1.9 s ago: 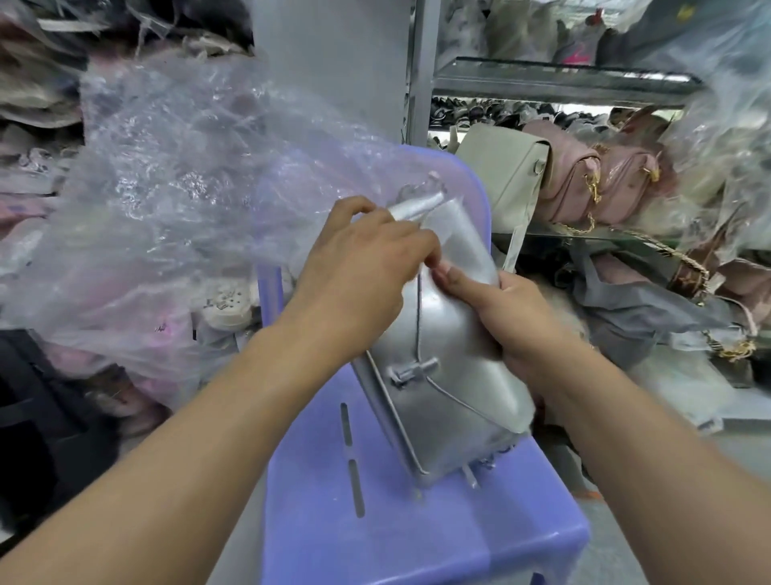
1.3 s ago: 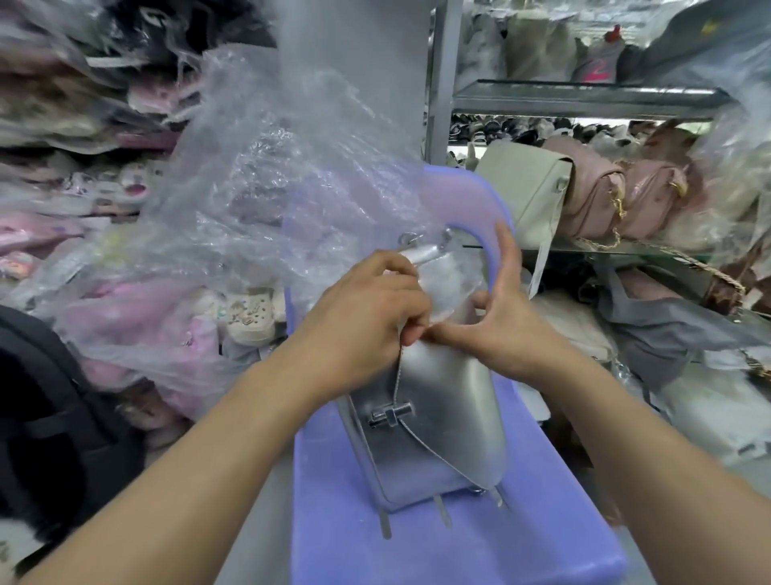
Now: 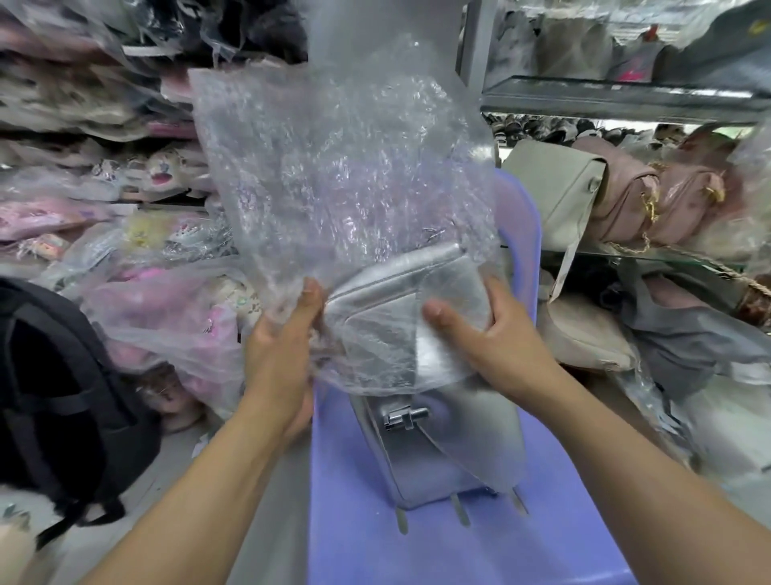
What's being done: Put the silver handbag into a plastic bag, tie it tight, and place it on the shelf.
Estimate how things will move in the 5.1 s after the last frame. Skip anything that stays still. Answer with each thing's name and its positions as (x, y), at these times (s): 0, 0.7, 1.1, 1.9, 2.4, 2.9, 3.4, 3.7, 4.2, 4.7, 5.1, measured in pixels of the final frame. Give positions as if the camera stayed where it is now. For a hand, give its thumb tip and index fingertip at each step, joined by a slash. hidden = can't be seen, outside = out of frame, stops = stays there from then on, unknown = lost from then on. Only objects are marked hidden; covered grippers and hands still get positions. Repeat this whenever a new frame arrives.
silver handbag: (428, 376) (427, 371) (434, 367) (463, 372) (441, 333) (432, 327) (428, 330) (428, 334) (443, 313) (465, 332) (458, 341)
clear plastic bag: (349, 217) (369, 255) (395, 301) (446, 342) (432, 344) (429, 333) (432, 342) (431, 350) (444, 344) (465, 317) (462, 321)
left hand: (318, 284)/(322, 298) (261, 307)/(301, 310) (345, 315)/(354, 310) (433, 383)/(398, 348) (424, 361)/(402, 346) (420, 365)/(411, 361) (395, 324)/(350, 309) (416, 346)/(376, 331) (347, 303)/(335, 296) (356, 264)/(399, 295) (463, 260)/(423, 219)
right hand: (429, 307)/(447, 281) (457, 380)/(467, 347) (477, 364)/(476, 351) (479, 425)/(477, 413) (483, 423)/(483, 406) (462, 382)/(471, 322) (481, 414)/(483, 394) (481, 405)/(502, 414) (506, 292)/(508, 303) (551, 247)/(530, 262) (542, 215)/(545, 209)

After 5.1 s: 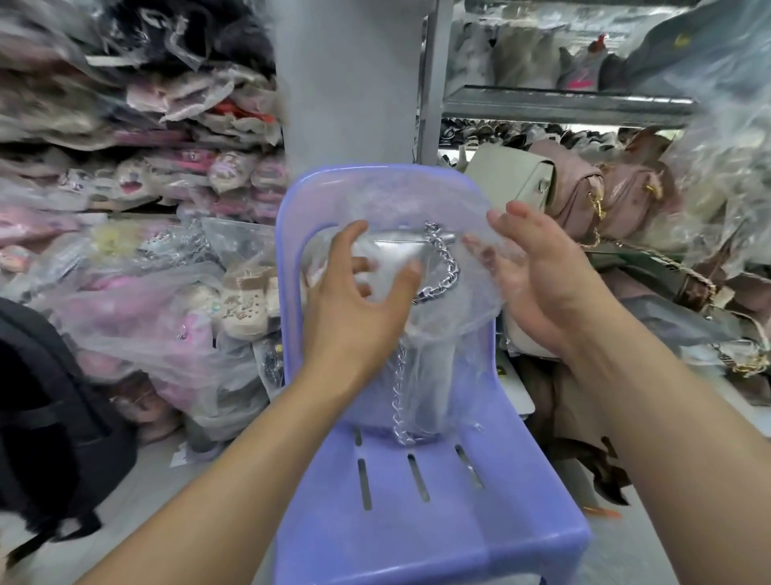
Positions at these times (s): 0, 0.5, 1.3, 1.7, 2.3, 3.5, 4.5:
silver handbag: (412, 332) (401, 329) (386, 343) (387, 351) (380, 354) (382, 360) (408, 381)
clear plastic bag: (416, 314) (411, 292) (399, 304) (400, 312) (397, 303) (391, 335) (408, 364)
left hand: (411, 257)/(375, 220) (321, 128)/(310, 146) (363, 200)/(337, 241) (337, 221)/(325, 192) (314, 178)/(313, 177) (352, 203)/(363, 189) (491, 186)/(474, 215)
right hand: (481, 214)/(489, 208) (609, 173)/(612, 178) (463, 208)/(462, 206) (494, 196)/(490, 201) (535, 168)/(523, 169) (457, 207)/(480, 191) (404, 221)/(406, 249)

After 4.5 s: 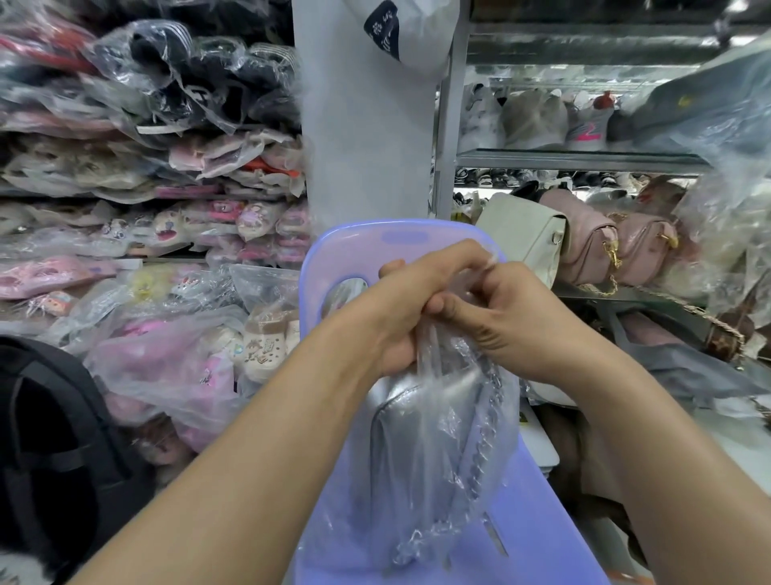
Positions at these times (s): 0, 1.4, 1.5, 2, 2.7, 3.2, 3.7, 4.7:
silver handbag: (428, 452) (417, 430) (419, 425) (421, 429) (417, 419) (415, 412) (431, 421) (448, 448)
clear plastic bag: (428, 434) (426, 413) (428, 407) (426, 411) (421, 403) (421, 403) (435, 409) (448, 448)
left hand: (505, 264)/(489, 283) (444, 301)/(455, 297) (454, 297)/(460, 299) (476, 254)/(478, 286) (415, 254)/(409, 283) (373, 279)/(376, 299) (454, 357)/(409, 302) (416, 397)/(416, 373)
right hand: (423, 297)/(424, 318) (460, 310)/(458, 291) (472, 298)/(479, 268) (477, 286)/(486, 270) (454, 281)/(471, 293) (478, 303)/(494, 319) (500, 309)/(513, 323) (500, 406)/(494, 421)

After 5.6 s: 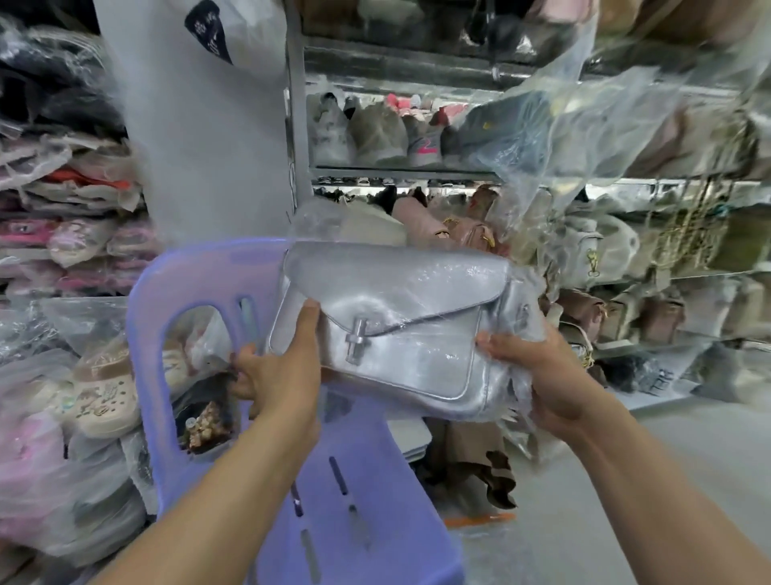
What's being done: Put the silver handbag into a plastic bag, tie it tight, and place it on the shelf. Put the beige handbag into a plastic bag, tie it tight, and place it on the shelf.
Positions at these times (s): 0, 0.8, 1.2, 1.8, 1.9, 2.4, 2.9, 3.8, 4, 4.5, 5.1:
silver handbag: (398, 328) (536, 123) (567, 130) (558, 133) (536, 132) (498, 157) (467, 147) (456, 142) (456, 142) (456, 142) hidden
clear plastic bag: (404, 320) (538, 112) (569, 123) (561, 132) (538, 132) (503, 156) (470, 145) (457, 140) (457, 140) (457, 140) hidden
left hand: (309, 299)/(258, 340) (466, 108)/(418, 136) (501, 101)/(470, 120) (448, 99)/(444, 124) (434, 97)/(424, 127) (444, 103)/(423, 129) (450, 112)/(438, 127) (458, 112)/(459, 110) (484, 153)/(484, 150) (509, 408)/(512, 396) outside
right hand: (478, 347)/(471, 306) (673, 119)/(684, 94) (669, 124)/(668, 106) (648, 87)/(635, 98) (620, 82)/(615, 86) (545, 105)/(564, 92) (488, 101)/(520, 96) (518, 109)/(545, 112) (520, 159)/(531, 170) (517, 357)/(513, 373) outside

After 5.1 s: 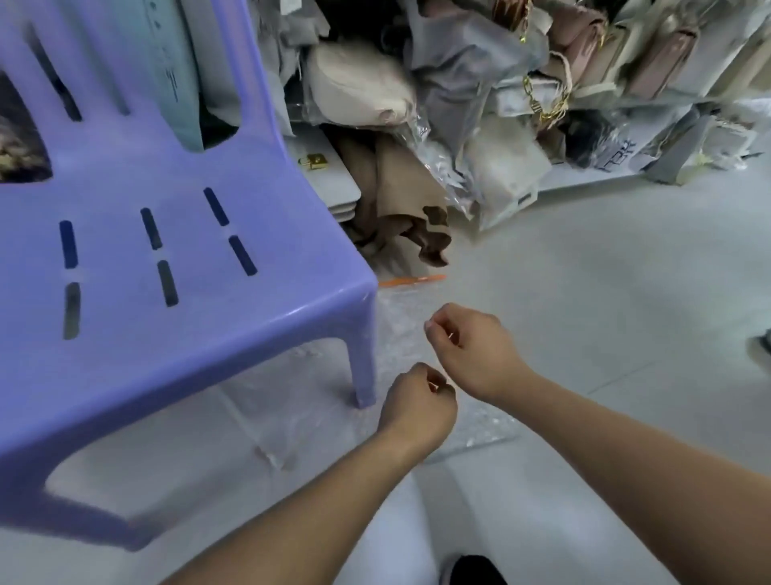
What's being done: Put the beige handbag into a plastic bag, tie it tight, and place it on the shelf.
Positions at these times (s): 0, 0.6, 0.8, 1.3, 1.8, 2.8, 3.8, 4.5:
translucent plastic bag: (307, 404) (307, 404) (291, 386) (250, 495) (308, 513) (181, 262) outside outside
left hand: (440, 384)/(445, 384) (290, 471)/(283, 459) (299, 467)/(290, 434) (314, 425)/(311, 405) (334, 367)/(349, 358) (220, 266)/(177, 240) outside outside
right hand: (429, 322)/(433, 336) (336, 448)/(339, 438) (337, 455)/(339, 444) (335, 444)/(323, 400) (377, 455)/(383, 447) (184, 186)/(212, 138) outside unknown

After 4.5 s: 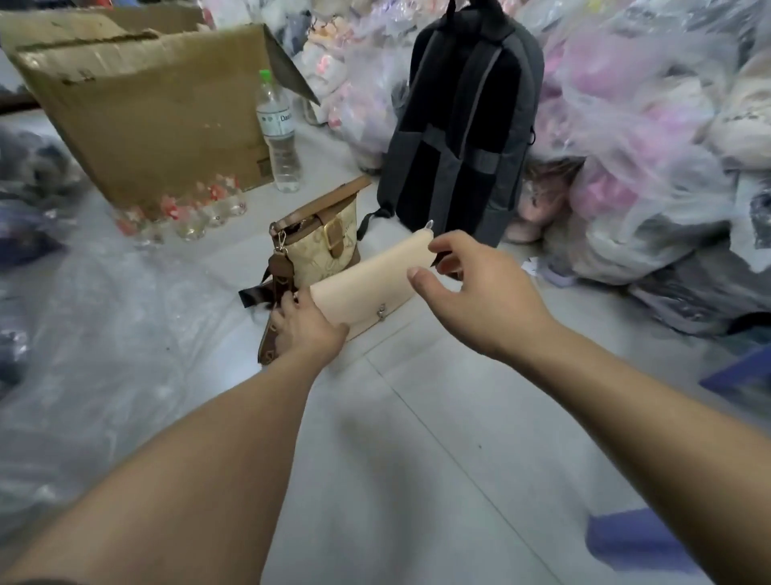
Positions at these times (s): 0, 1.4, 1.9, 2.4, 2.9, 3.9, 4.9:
beige handbag: (367, 289) outside hidden hidden hidden outside outside
right hand: (411, 266)/(426, 247) outside unknown

